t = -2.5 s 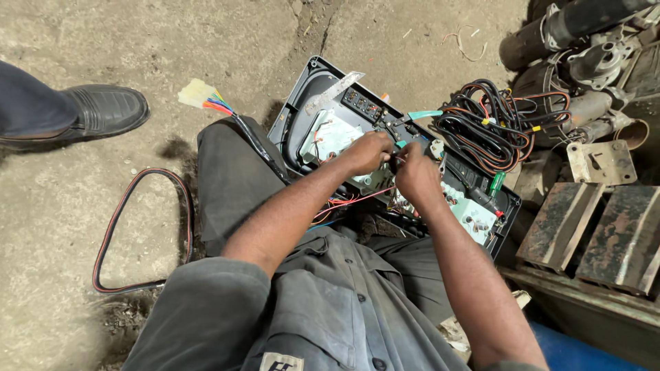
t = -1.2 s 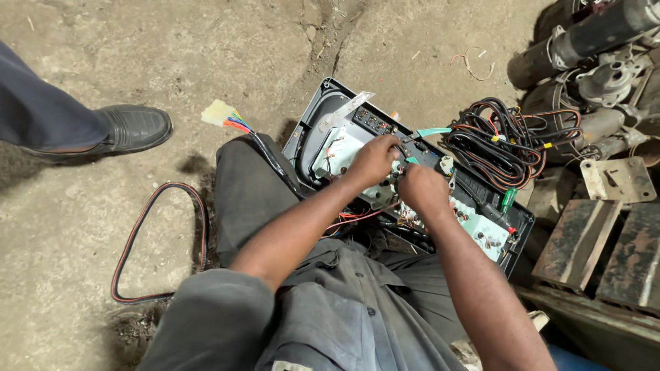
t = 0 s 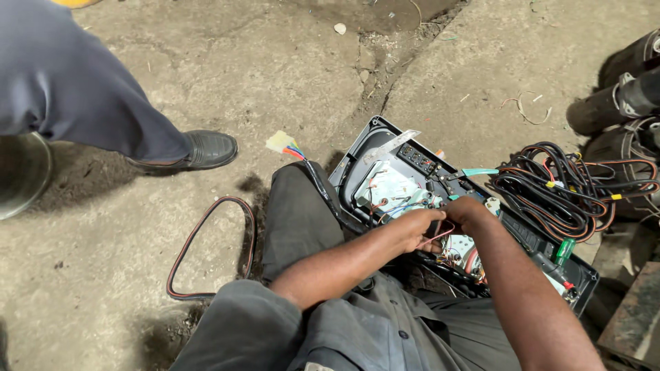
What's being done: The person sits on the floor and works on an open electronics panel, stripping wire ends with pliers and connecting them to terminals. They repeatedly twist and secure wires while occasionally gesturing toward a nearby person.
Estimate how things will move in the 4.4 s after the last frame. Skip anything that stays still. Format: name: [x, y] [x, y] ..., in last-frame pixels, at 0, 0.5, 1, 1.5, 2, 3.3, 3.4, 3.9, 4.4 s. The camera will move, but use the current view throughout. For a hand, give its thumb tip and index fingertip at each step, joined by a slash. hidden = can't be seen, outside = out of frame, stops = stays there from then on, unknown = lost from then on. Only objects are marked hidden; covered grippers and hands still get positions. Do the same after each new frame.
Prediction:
left hand: [446, 212]/[448, 224] [437, 211]/[437, 230] [436, 224]/[434, 226] [429, 217]/[427, 230] [437, 214]/[430, 230] [393, 158]/[382, 136] [391, 155]/[384, 133] [378, 181]/[376, 177] [377, 263]/[373, 262]
right hand: [429, 209]/[431, 214] [431, 214]/[429, 220] [427, 215]/[425, 219] [423, 213]/[425, 221] [427, 213]/[424, 222] [419, 213]/[420, 223] [420, 214]/[420, 224] [435, 226]/[430, 224] [457, 245]/[454, 239]

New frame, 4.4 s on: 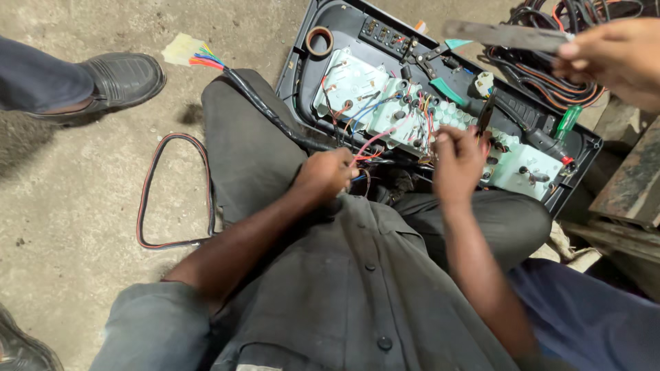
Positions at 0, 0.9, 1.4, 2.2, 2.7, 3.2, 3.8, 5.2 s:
red-handled pliers: [482, 126] [486, 132] [485, 128] [393, 192] [384, 188] [389, 187] [390, 188] [415, 201]
black cable with pink, blue and orange wires: [177, 196] [208, 228] [206, 233] [209, 229] [210, 228] [213, 223] [213, 222] [208, 227]
left hand: [353, 174]/[350, 174] [342, 177]/[341, 176] [350, 166]/[350, 164] [349, 169]/[352, 164] [355, 178]/[359, 172] [356, 178]/[357, 174] [358, 177]/[360, 171] [364, 173]/[368, 176]
right hand: [440, 136]/[437, 130] [458, 146]/[474, 137] [468, 134]/[479, 141] [395, 216]/[389, 201] [386, 211]/[379, 191] [383, 212]/[376, 189] [383, 212]/[378, 185] [403, 229]/[395, 218]

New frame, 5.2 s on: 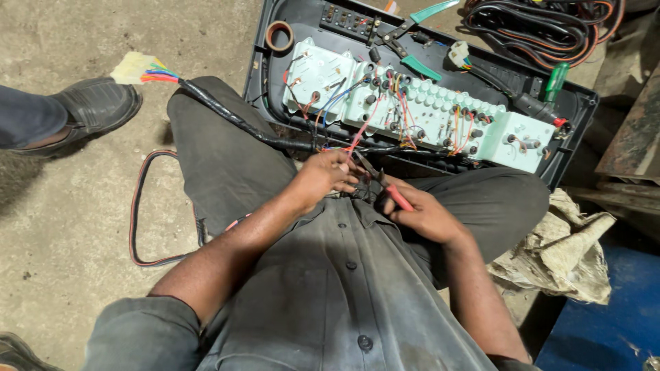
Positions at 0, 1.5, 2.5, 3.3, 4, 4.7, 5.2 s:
red-handled pliers: [386, 185] [364, 179] [363, 173] [360, 173] [424, 130] [478, 85] [488, 92]
black cable with pink, blue and orange wires: [196, 239] [201, 242] [207, 244] [203, 242] [176, 232] [290, 171] [244, 219]
left hand: [349, 165]/[354, 167] [341, 178]/[346, 172] [348, 169]/[352, 173] [340, 161]/[341, 170] [361, 193]/[359, 189] [365, 91]/[372, 107] [289, 16]/[306, 27]
right hand: [395, 217]/[385, 206] [374, 196]/[370, 185] [377, 198]/[374, 175] [366, 196]/[358, 182] [418, 154]/[417, 149] [458, 94]/[469, 84] [313, 183]/[305, 171]

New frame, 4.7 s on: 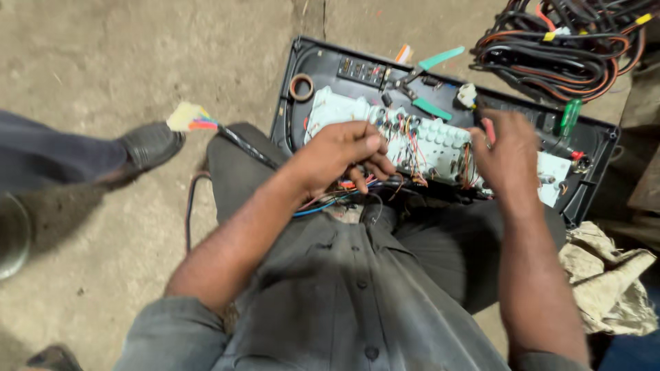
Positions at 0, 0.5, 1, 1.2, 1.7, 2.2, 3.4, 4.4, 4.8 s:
black cable with pink, blue and orange wires: [309, 206] [267, 250] [263, 257] [215, 266] [217, 261] [210, 263] [195, 267] [290, 245] [307, 244]
left hand: [376, 136]/[384, 149] [309, 81]/[323, 87] [299, 228]/[300, 217] [296, 222]/[300, 215] [293, 230]/[293, 228] [301, 226]/[297, 227] [48, 212]/[66, 210] [353, 224]/[349, 217] [375, 124]/[378, 127]
right hand: [469, 133]/[480, 123] [330, 217]/[324, 205] [346, 213]/[336, 203] [346, 213]/[338, 202] [345, 217]/[337, 204] [345, 222]/[338, 209] [359, 214]/[357, 208] [364, 181]/[355, 176] [375, 187]/[373, 180]

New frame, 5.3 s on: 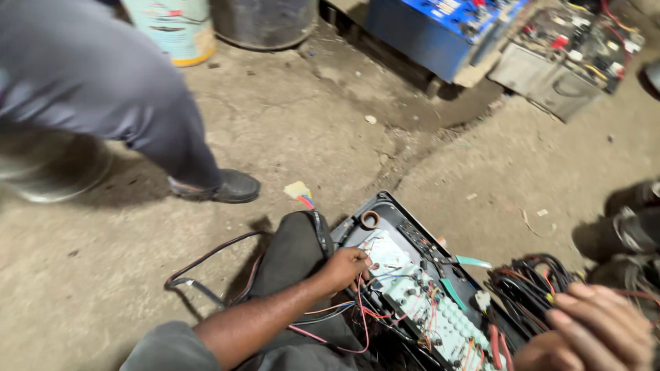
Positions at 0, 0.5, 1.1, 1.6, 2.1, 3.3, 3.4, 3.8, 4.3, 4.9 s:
black cable with pink, blue and orange wires: [247, 294] [233, 300] [230, 295] [224, 294] stops
left hand: [370, 262]/[370, 267] [360, 254]/[360, 258] [371, 260]/[372, 262] [342, 241]/[343, 247] stops
right hand: [525, 316]/[535, 287] [381, 260]/[380, 240] [595, 246]/[569, 214] [450, 180]/[458, 189] [452, 183]/[464, 170] unknown

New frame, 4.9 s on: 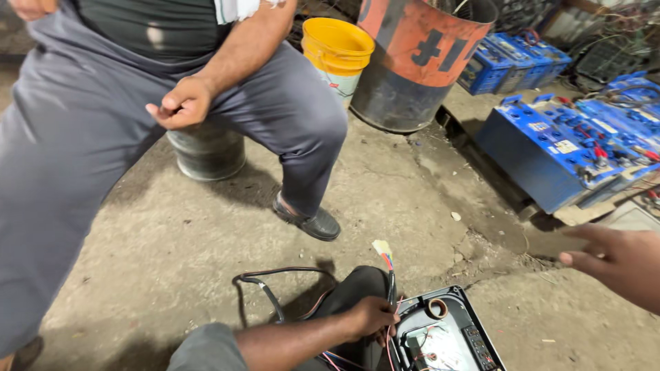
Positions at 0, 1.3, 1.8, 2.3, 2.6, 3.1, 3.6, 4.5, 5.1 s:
right hand: [562, 259]/[568, 234] outside outside outside outside outside outside unknown

